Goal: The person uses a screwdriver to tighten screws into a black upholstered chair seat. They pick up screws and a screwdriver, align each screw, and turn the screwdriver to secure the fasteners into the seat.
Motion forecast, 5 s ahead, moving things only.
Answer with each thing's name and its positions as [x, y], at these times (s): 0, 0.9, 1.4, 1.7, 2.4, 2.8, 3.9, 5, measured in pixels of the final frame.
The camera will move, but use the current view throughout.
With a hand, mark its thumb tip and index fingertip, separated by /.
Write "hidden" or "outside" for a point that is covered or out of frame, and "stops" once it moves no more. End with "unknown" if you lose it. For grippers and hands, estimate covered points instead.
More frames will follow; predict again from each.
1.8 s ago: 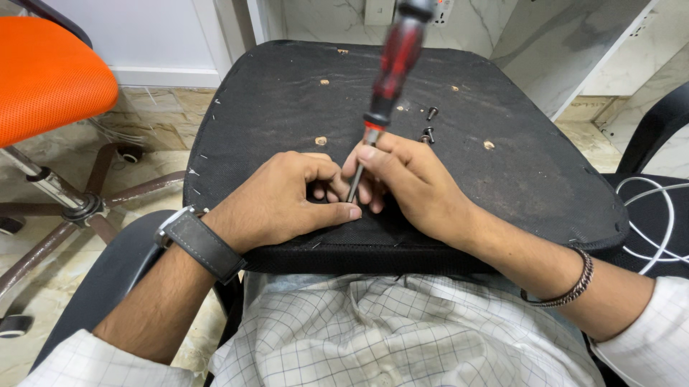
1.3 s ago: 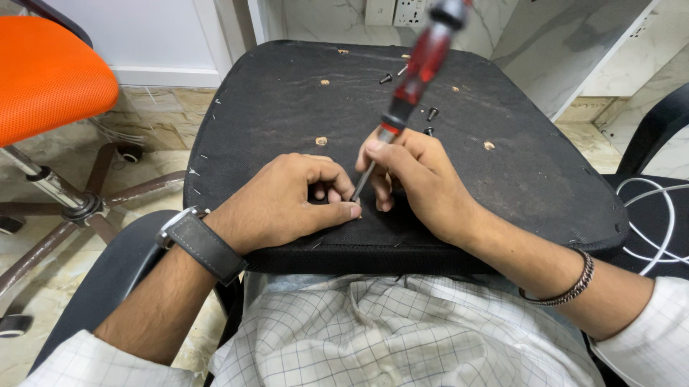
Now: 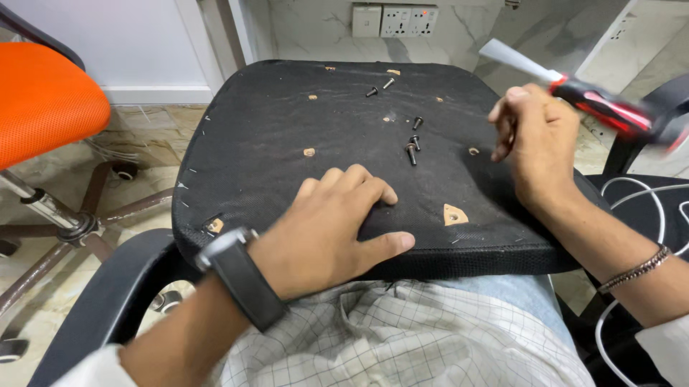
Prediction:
red and black screwdriver: [587, 99] [524, 154] [499, 127] [497, 117] [548, 126] [527, 131] [496, 89] [489, 110]
black upholstered chair seat: [377, 157] [377, 157] [380, 150] [374, 149] [366, 146] [358, 154] [365, 168] [365, 168]
dark metal screw: [411, 154] [411, 154] [411, 154] [411, 154] [411, 154] [411, 154] [319, 135] [404, 220]
left hand: [406, 243]/[387, 204] [420, 204]/[400, 173] [355, 215]/[333, 189] [296, 176]/[290, 165] [217, 137]/[173, 137] [308, 125]/[285, 109] [328, 150]/[338, 148] [403, 245]/[395, 229]
right hand: [516, 85]/[497, 117] [540, 126]/[529, 131] [496, 145]/[512, 126] [493, 142]/[513, 124] [528, 142]/[539, 139] [516, 150]/[545, 142] [489, 93]/[476, 121] [456, 116]/[459, 122]

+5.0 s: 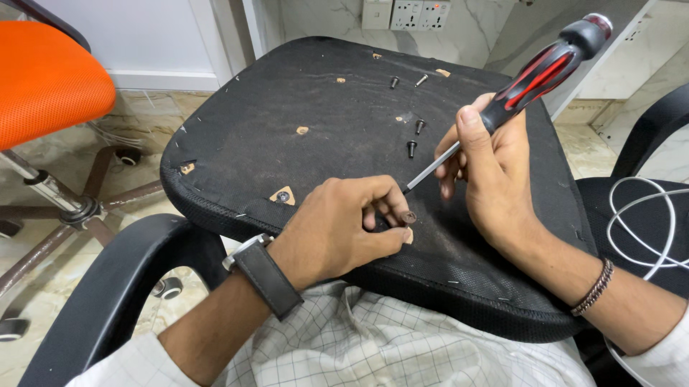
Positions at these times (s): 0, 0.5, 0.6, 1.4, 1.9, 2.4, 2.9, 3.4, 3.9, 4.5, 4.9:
red and black screwdriver: [504, 105] [510, 111] [526, 111] [512, 109] [498, 113] [479, 106] [489, 111] [502, 113] [492, 109] stops
left hand: [405, 241]/[397, 225] [407, 236]/[387, 226] [405, 235]/[387, 225] [409, 235]/[397, 221] [408, 242]/[398, 231] [412, 220]/[398, 232] [409, 221]/[398, 231] [408, 237]/[399, 228] [375, 234]/[354, 213] [385, 219]/[373, 227] [414, 236]/[399, 230]
right hand: [468, 110]/[471, 116] [475, 121]/[478, 119] [486, 117]/[488, 122] [476, 118]/[479, 113] [462, 121]/[469, 122] [453, 135]/[444, 116] [450, 162]/[424, 161] [440, 173]/[428, 179] [439, 167]/[427, 176] stops

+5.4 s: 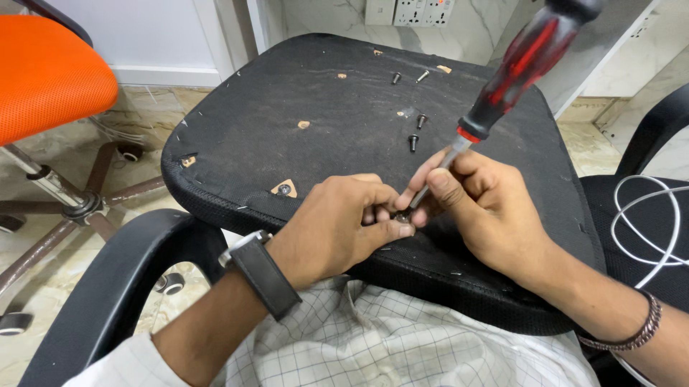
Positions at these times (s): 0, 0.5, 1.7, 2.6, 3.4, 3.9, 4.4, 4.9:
red and black screwdriver: [491, 104] [501, 104] [502, 107] [482, 101] [469, 100] [464, 100] [487, 105] [486, 104]
left hand: [408, 233]/[406, 217] [409, 227]/[398, 213] [410, 226]/[391, 220] [410, 227]/[398, 217] [411, 226]/[398, 216] [409, 227]/[400, 214] [407, 229]/[396, 217] [408, 230]/[394, 222]
right hand: [435, 173]/[415, 184] [439, 165]/[426, 173] [437, 168]/[424, 175] [438, 167]/[416, 172] [437, 162]/[417, 171] [433, 167]/[416, 176] [451, 157]/[418, 169] [436, 166]/[423, 175]

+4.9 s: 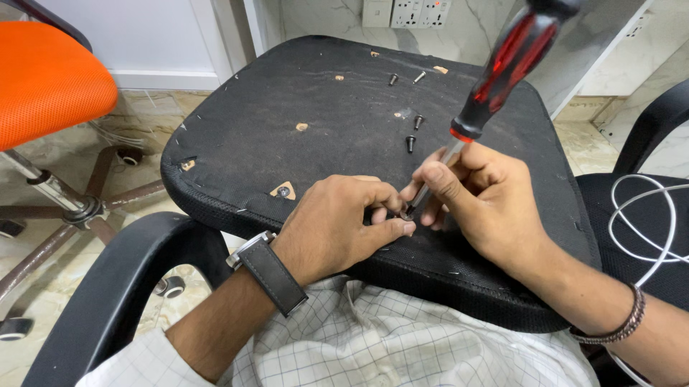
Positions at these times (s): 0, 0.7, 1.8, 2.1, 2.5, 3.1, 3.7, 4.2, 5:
right hand: [432, 167]/[420, 176] [427, 180]/[412, 177] [430, 171]/[423, 170] [437, 164]/[413, 167] [425, 171]/[425, 173] [427, 175]/[418, 172] [431, 167]/[421, 169] [426, 176]/[426, 177] [421, 177]/[406, 174]

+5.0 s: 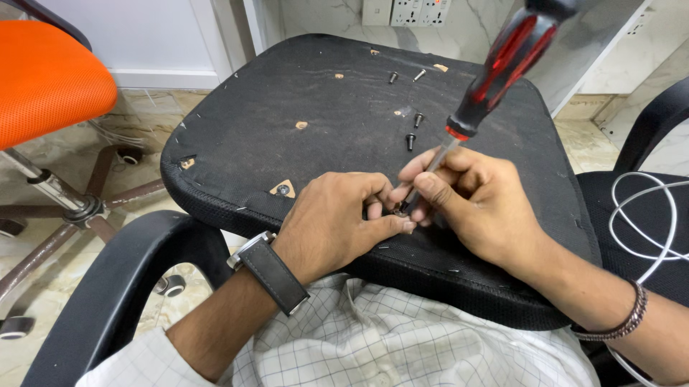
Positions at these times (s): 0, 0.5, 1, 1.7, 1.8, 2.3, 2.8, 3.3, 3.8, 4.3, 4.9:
right hand: [421, 176]/[406, 173] [426, 170]/[411, 173] [417, 178]/[414, 185] [419, 177]/[418, 174] [429, 170]/[414, 169] [433, 166]/[418, 170] [441, 158]/[417, 166] [438, 156]/[416, 164] [423, 173]/[416, 182] [430, 166]/[406, 174] [439, 164]/[410, 166]

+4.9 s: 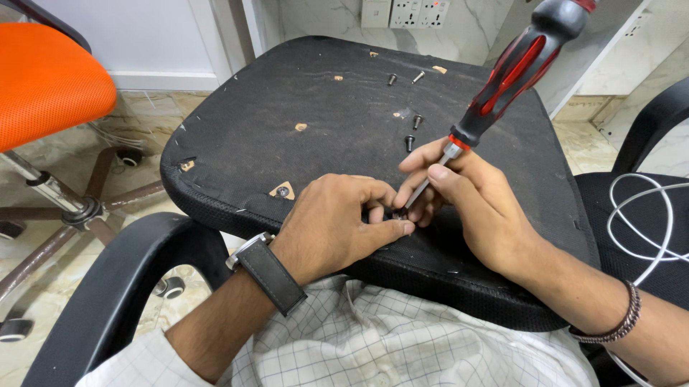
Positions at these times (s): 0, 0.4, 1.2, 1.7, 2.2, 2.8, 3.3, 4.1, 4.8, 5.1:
red and black screwdriver: [482, 111] [484, 112] [495, 115] [484, 110] [463, 107] [466, 110] [463, 112] [466, 108] [454, 109] [465, 110]
right hand: [438, 167]/[409, 168] [418, 177]/[423, 184] [426, 172]/[421, 183] [450, 164]/[418, 180] [435, 166]/[409, 182] [447, 165]/[412, 180] [424, 173]/[420, 173] [421, 177]/[416, 167] [428, 169]/[414, 168] [425, 169]/[421, 169]

